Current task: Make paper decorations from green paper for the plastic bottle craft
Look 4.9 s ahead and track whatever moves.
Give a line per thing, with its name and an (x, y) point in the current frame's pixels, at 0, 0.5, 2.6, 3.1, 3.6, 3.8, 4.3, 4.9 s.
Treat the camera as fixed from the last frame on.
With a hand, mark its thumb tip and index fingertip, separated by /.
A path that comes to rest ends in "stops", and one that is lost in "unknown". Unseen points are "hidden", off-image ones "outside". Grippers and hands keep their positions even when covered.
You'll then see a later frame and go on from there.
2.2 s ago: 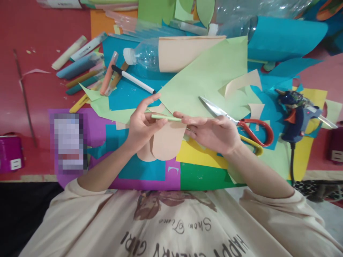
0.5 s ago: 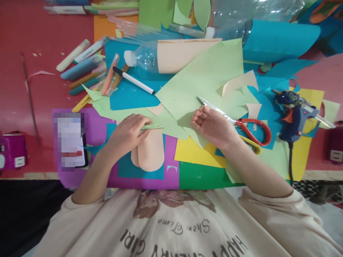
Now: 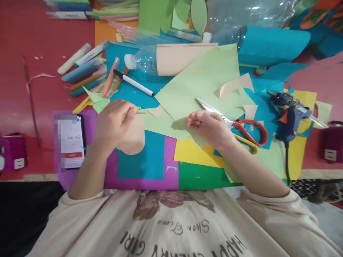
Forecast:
peach paper cutout with rolled green paper stick: (134, 133) (124, 132) stops
large light green paper sheet: (201, 87) (201, 87) (202, 108) (279, 81) (206, 150) (196, 152) (194, 154) (187, 145)
left hand: (137, 109)/(137, 116) (175, 133)/(172, 131) (163, 145)/(152, 114) (164, 141)/(161, 117) (151, 127)/(159, 112) (165, 134)/(163, 108) (158, 115)/(159, 114) (166, 126)/(163, 132)
right hand: (196, 114)/(193, 119) (211, 120)/(211, 105) (230, 125)/(239, 141) (318, 101)/(280, 98) (217, 118)/(220, 123) (196, 121)/(195, 124) (215, 135)/(220, 131) (217, 142)/(221, 139)

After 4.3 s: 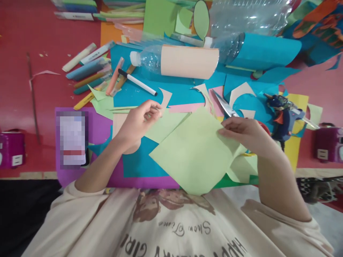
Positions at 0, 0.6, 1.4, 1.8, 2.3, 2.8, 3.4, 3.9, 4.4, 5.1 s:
large light green paper sheet: (196, 151) (189, 143) (183, 141) (184, 141) (184, 147) (186, 146) (185, 141) stops
left hand: (161, 113)/(162, 112) (170, 123)/(166, 130) (179, 140)/(176, 145) (182, 144)/(177, 147) (176, 134)/(176, 140) (184, 153)/(189, 131) (182, 145)/(184, 122) (182, 148)/(185, 125) stops
right hand: (216, 133)/(220, 130) (217, 141)/(221, 138) (187, 116)/(184, 110) (190, 114)/(187, 114) (193, 136)/(185, 127) (189, 145)/(187, 125) (184, 145)/(185, 119) (184, 145)/(186, 121) (188, 141)/(186, 124) (190, 139)/(187, 125)

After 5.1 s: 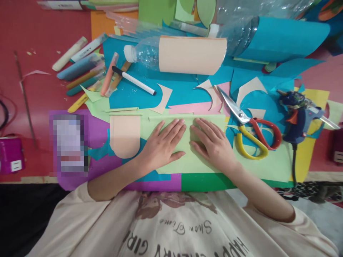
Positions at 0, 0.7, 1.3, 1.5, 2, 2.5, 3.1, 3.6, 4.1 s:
large light green paper sheet: (187, 145) (187, 145) (187, 145) (187, 144) (187, 144) (188, 144) (188, 144) (188, 145) (191, 108)
left hand: (184, 151)/(186, 126) (185, 148)/(185, 127) (186, 145)/(185, 128) (186, 146)/(185, 128) (184, 144)/(181, 126) (166, 143)/(164, 124) (163, 136)/(161, 126) (172, 117)/(174, 119) (143, 94)/(145, 91)
right hand: (192, 142)/(189, 127) (191, 137)/(190, 131) (192, 134)/(189, 133) (191, 134)/(189, 129) (198, 132)/(197, 126) (218, 131)/(218, 116) (245, 134)/(235, 130) (252, 138)/(252, 137) (256, 138)/(258, 139)

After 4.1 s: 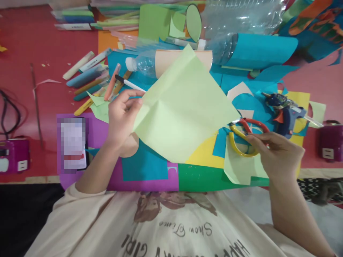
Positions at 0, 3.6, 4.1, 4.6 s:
large light green paper sheet: (185, 109) (166, 67) stops
left hand: (142, 98)/(143, 95) (154, 110)/(148, 93) stops

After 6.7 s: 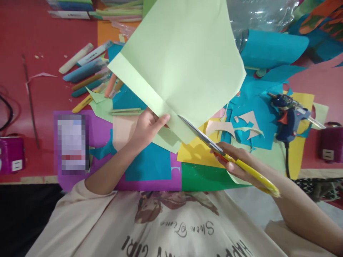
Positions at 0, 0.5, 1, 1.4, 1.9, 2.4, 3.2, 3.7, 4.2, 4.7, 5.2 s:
large light green paper sheet: (181, 66) (195, 73) (192, 75) (189, 77) (189, 84) (189, 86) (193, 93) (196, 95) (198, 92) (204, 99) (207, 102)
scissors with red and yellow handles: (219, 150) (215, 149) (212, 149) (212, 148) (217, 151) (215, 151) (213, 152) (210, 151) (207, 150) (212, 151) (214, 155)
left hand: (172, 114)/(166, 112) (179, 122)/(173, 116) (180, 123)/(176, 117) (181, 123)/(176, 116) (164, 114)/(166, 119) (170, 117)/(171, 116) (172, 118)/(171, 110) (177, 125)/(173, 111) (178, 124)/(174, 111) (172, 119)/(170, 107) (169, 116)/(169, 104)

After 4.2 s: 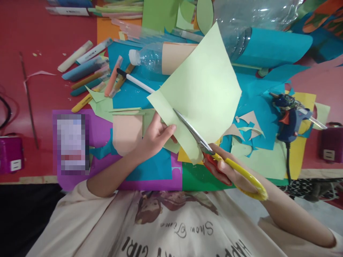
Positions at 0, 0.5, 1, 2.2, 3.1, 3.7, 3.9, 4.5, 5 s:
large light green paper sheet: (199, 91) (206, 99) (208, 102) (212, 101) (214, 103) (216, 103) (216, 103) (213, 101) (213, 101)
scissors with red and yellow handles: (208, 150) (213, 151) (216, 155) (208, 152) (205, 150) (205, 149) (205, 149) (208, 149) (235, 124)
left hand: (179, 124)/(175, 110) (173, 119)/(171, 107) (170, 116)/(170, 103) (166, 113)/(165, 115) (173, 119)/(168, 129) (172, 119)/(166, 130) (170, 118)/(164, 130) (166, 115)/(159, 129) (163, 111)/(160, 125)
right hand: (215, 163)/(205, 164) (217, 163)/(208, 162) (223, 168)/(208, 160) (213, 164)/(197, 157) (213, 162)/(198, 159) (211, 160)/(195, 156) (211, 160)/(195, 156) (212, 159)/(197, 156) (228, 136)/(232, 127)

